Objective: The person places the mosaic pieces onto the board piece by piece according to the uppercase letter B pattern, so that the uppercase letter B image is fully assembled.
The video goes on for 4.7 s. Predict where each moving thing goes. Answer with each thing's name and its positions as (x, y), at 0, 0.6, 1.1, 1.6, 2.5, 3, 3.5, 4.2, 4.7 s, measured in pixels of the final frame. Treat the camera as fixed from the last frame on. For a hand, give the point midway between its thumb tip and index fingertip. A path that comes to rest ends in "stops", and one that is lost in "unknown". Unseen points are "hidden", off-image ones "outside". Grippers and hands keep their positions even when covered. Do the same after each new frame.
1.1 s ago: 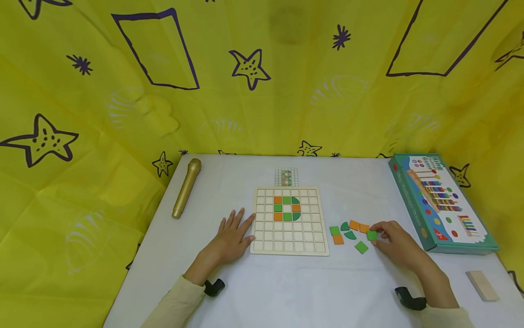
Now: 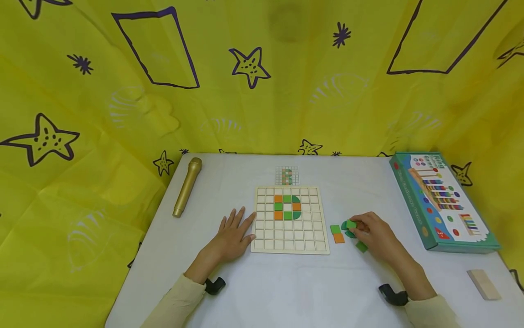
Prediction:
light green square tile: (351, 224) (294, 220) (280, 222) stops
orange square tile: (364, 226) (364, 226) (364, 226) (364, 226) (364, 226) (363, 223) (359, 219) (305, 222) (288, 224)
right hand: (354, 228) (298, 223) (282, 226) (282, 229) (364, 221) (368, 226) (364, 220) (309, 224) (292, 226)

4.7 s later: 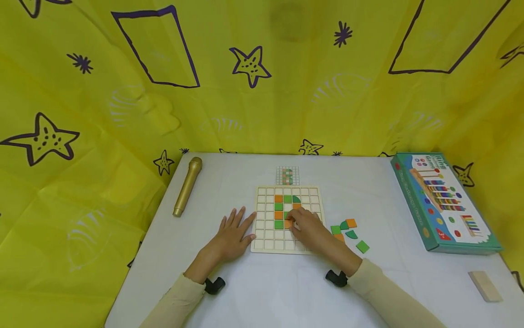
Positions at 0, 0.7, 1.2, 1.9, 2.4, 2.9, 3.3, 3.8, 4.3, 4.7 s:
teal quarter-circle tile: (351, 234) (351, 234) (351, 235) (350, 233) (356, 230) (357, 231) (352, 232) (334, 225) (303, 225) (298, 225)
right hand: (292, 226) (309, 227) (349, 238) (352, 236) (364, 230) (361, 233) (355, 234) (338, 227) (305, 227) (301, 227)

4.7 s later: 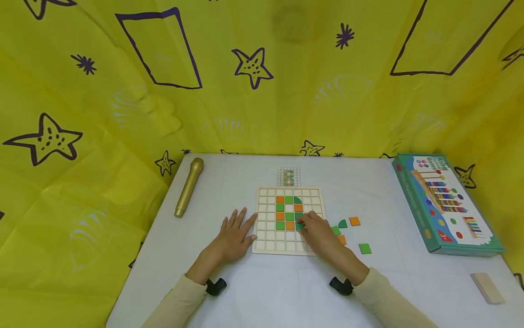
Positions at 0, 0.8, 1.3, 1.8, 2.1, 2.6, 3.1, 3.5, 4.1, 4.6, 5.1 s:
orange square tile: (355, 221) (354, 222) (354, 223) (354, 220) (352, 218) (333, 213) (290, 229) (280, 235) stops
right hand: (302, 228) (333, 221) (356, 224) (357, 222) (356, 220) (337, 214) (292, 232) (283, 240) (289, 239) (343, 234) (371, 252)

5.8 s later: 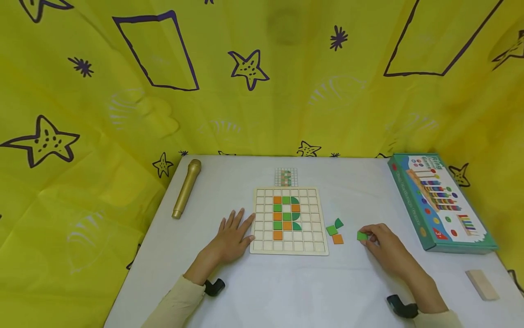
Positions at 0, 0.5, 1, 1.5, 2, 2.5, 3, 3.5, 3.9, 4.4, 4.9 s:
light green square tile: (362, 237) (340, 222) (301, 234) stops
light green square tile: (332, 231) (332, 231) (332, 231) (332, 231) (330, 230) (329, 226) (328, 221) (328, 221) (312, 225) (282, 242) (277, 245)
right hand: (365, 239) (343, 225) (304, 237) (301, 239) (323, 229) (337, 225) (331, 224) (331, 223) (315, 227) (286, 246) (282, 250)

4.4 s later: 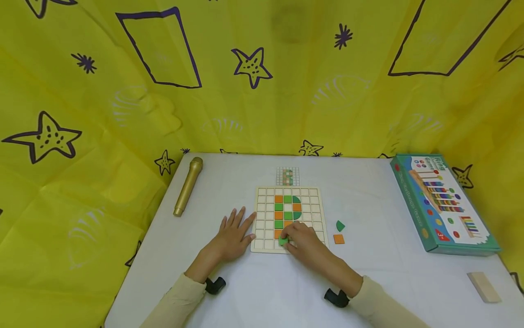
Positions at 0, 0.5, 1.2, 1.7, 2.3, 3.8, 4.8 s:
orange square tile: (338, 239) (338, 239) (338, 240) (338, 240) (338, 242) (289, 244) (289, 244)
right hand: (287, 245) (283, 249) (309, 240) (342, 243) (342, 242) (295, 249) (341, 225)

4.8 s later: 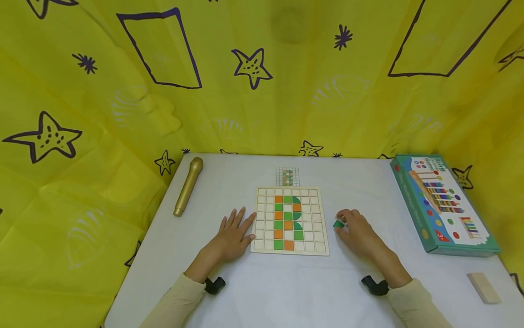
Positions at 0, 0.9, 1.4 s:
teal quarter-circle tile: (338, 224) (332, 233) (301, 244)
right hand: (341, 225) (332, 237) (305, 248)

